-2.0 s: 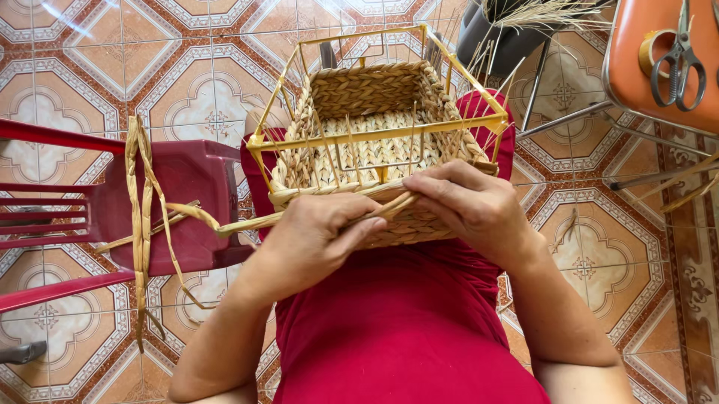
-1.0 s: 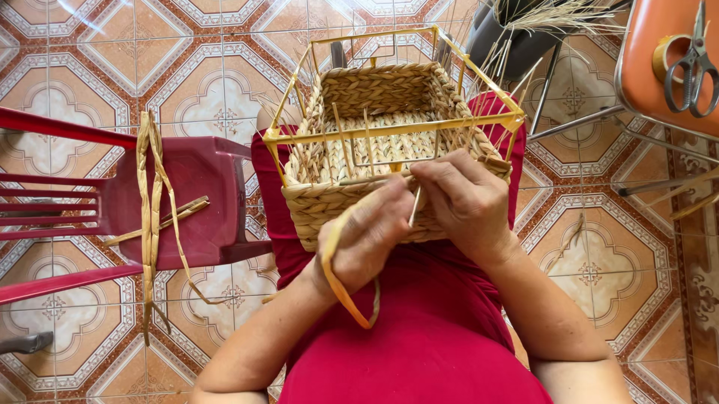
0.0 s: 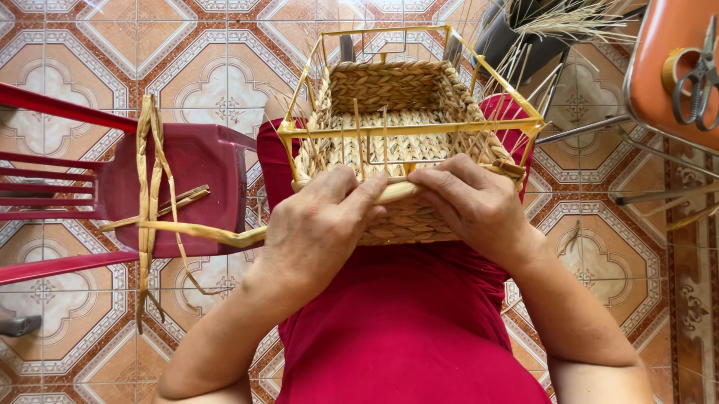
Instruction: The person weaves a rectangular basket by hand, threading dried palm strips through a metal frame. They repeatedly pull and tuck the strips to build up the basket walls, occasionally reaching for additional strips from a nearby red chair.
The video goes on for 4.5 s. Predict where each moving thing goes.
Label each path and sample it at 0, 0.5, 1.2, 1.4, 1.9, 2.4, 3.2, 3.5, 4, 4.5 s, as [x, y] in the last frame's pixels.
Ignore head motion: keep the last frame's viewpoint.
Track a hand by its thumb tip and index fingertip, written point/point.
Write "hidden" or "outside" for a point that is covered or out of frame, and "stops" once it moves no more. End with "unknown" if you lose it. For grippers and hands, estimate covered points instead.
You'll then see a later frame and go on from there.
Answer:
woven basket with yellow metal frame: [404, 148] [401, 150] [409, 143] [408, 146] [411, 147] [413, 159] [400, 168] [409, 159] [418, 144] [418, 148]
long dried palm strip: [242, 238] [278, 226] [276, 128] [291, 195] [376, 281] [418, 265] [393, 240] [390, 234] [384, 221] [378, 208]
left hand: [379, 213]/[381, 177] [406, 186]/[401, 182] [408, 190]/[400, 184] [427, 216]/[418, 201] [430, 195]/[431, 173] [429, 208]/[444, 185] [423, 210]/[423, 186] [419, 201]/[423, 185] [401, 195]/[393, 176] [347, 234]/[346, 227]
right hand: [420, 189]/[417, 170] [425, 177]/[420, 168] [434, 167]/[432, 153] [441, 188]/[434, 160] [477, 15]/[460, 16] [437, 184]/[432, 188] [423, 157]/[433, 157] [426, 164]/[423, 162] [420, 167]/[412, 170] [429, 166]/[420, 164]

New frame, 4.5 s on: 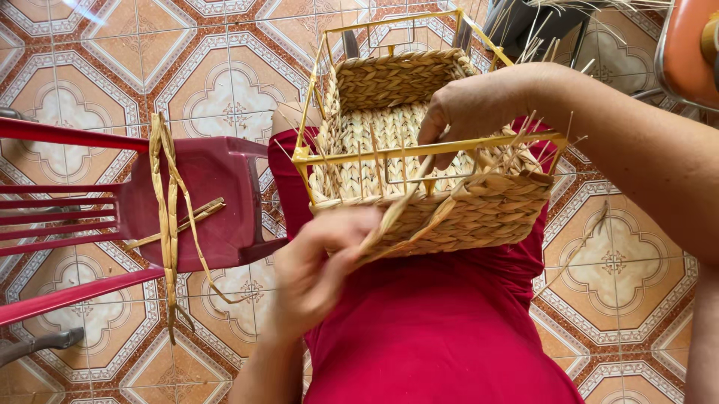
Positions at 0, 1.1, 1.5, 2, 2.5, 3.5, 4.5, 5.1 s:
woven basket with yellow metal frame: [425, 151] [422, 150] [435, 143] [427, 132] [421, 135] [418, 142] stops
long dried palm strip: [388, 222] [245, 253] [239, 220] [264, 222] [270, 204] [349, 156] [295, 195] [220, 212]
left hand: [357, 252]/[356, 246] [324, 233]/[341, 226] [323, 215]/[340, 209] [418, 269]/[404, 254] [405, 192]/[403, 186] [405, 157]/[409, 140] [366, 209]/[383, 166] [376, 191]/[369, 180]
right hand: [436, 169]/[427, 167] [453, 182]/[455, 183] [571, 161]/[581, 123] [548, 132]/[539, 105] [452, 189]/[441, 165] [428, 167]/[426, 151] [440, 153]/[439, 145] [395, 170]/[390, 159]

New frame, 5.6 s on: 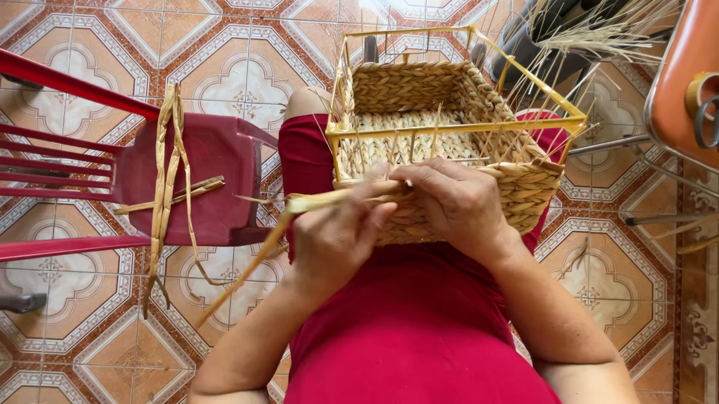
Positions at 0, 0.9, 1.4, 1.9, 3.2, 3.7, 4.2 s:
woven basket with yellow metal frame: [447, 146] [445, 141] [445, 143] [437, 135] [444, 138] stops
long dried palm strip: [294, 208] [332, 188] [287, 139] [289, 204] [345, 174] stops
thin dried palm strip: [188, 185] [188, 185] [188, 185] [188, 185] [199, 198] [313, 231] [321, 231]
left hand: [386, 206]/[375, 176] [343, 219]/[344, 221] [384, 159]/[394, 131] [362, 196]/[344, 163] [205, 203]/[189, 205] [290, 261]/[300, 262] [325, 252]/[316, 213]
right hand: [413, 179]/[406, 171] [393, 197]/[384, 168] [399, 163]/[400, 154] [379, 159]/[372, 151] [382, 213]/[374, 206] [328, 257]/[310, 222] [315, 278]/[323, 266]

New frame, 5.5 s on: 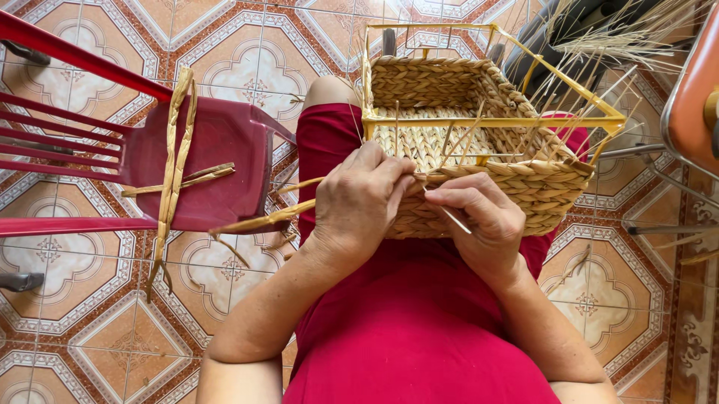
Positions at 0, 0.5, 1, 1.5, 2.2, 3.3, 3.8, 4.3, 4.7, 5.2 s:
woven basket with yellow metal frame: [472, 144] [473, 138] [467, 138] [467, 140] [469, 143] [475, 140] [473, 150] [461, 153] [452, 149] [457, 159]
long dried palm strip: [303, 183] [327, 171] [375, 172] [376, 165] [302, 212] [332, 191] [306, 81] [284, 127] [308, 149] [333, 171]
thin dried palm strip: [281, 215] [295, 216] [227, 225] [358, 184] [266, 141] [224, 181] [304, 93] [219, 177] [331, 250] [338, 224]
left hand: [410, 180]/[407, 168] [401, 216]/[411, 173] [354, 177]/[353, 163] [355, 158]/[355, 151] [398, 194]/[400, 181] [321, 274]/[300, 248] [362, 184]/[363, 172] [360, 159]/[377, 146] [333, 147]/[339, 141] [306, 145]/[315, 145]
right hand: [431, 199]/[435, 192] [418, 152]/[423, 145] [397, 175]/[393, 153] [400, 168]/[400, 154] [401, 155]/[401, 147] [386, 165]/[387, 154] [402, 168]/[395, 148] [382, 189]/[379, 160] [424, 193]/[409, 178] [526, 191]/[516, 186]

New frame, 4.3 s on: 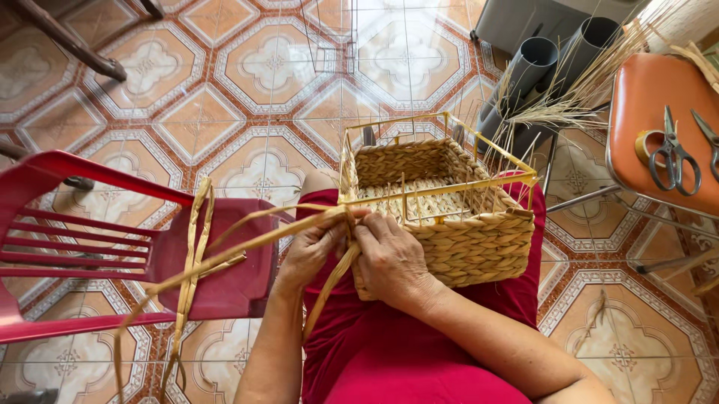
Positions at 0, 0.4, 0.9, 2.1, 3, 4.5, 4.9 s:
woven basket with yellow metal frame: [436, 213] [427, 211] [433, 217] [412, 197] [435, 199] [392, 212] [392, 210]
long dried palm strip: [281, 209] [303, 224] [327, 240] [284, 227] [234, 261] [421, 218] [476, 184]
thin dried palm strip: [225, 256] [327, 314] [332, 288] [349, 272] hidden [405, 288] [423, 271]
left hand: [344, 227]/[357, 215] [321, 220]/[325, 215] [299, 221]/[306, 220] [321, 286]/[307, 269] [353, 231]/[350, 237] [379, 224]/[388, 218] [482, 208]/[488, 196]
right hand: [363, 251]/[357, 227] [397, 250]/[381, 238] [485, 238]/[475, 235] [361, 233]/[358, 222] [348, 232]/[355, 227] [494, 213]/[497, 201] [506, 207]/[503, 201]

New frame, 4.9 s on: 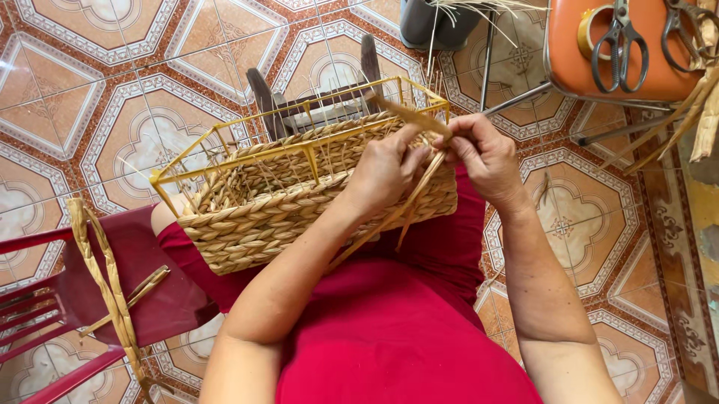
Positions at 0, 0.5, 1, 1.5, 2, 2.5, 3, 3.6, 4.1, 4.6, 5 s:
long dried palm strip: [410, 114] [400, 162] [341, 188] [396, 188] [441, 179] [391, 208] [408, 166] [373, 129] [351, 179] [384, 158] [365, 162]
thin dried palm strip: [376, 228] [377, 237] [363, 204] [348, 170] [405, 189] [291, 231] [258, 236] [258, 249] [268, 278] [258, 275] [245, 260]
left hand: [424, 149]/[429, 127] [382, 173]/[388, 164] [407, 175]/[420, 141] [350, 111]/[383, 127] [425, 184]/[431, 168] [343, 186]/[352, 185] [390, 187]/[394, 141] [393, 163]/[387, 154] [390, 174]/[386, 152] [383, 199]/[372, 165] [352, 167]/[347, 157]
right hand: [453, 137]/[448, 129] [434, 142]/[434, 138] [453, 130]/[447, 122] [423, 144]/[418, 138] [426, 141]/[420, 132] [417, 143]/[418, 137] [434, 129]/[429, 128] [409, 148]/[407, 137] [410, 151]/[398, 143] [412, 139]/[413, 129] [389, 161]/[385, 147]

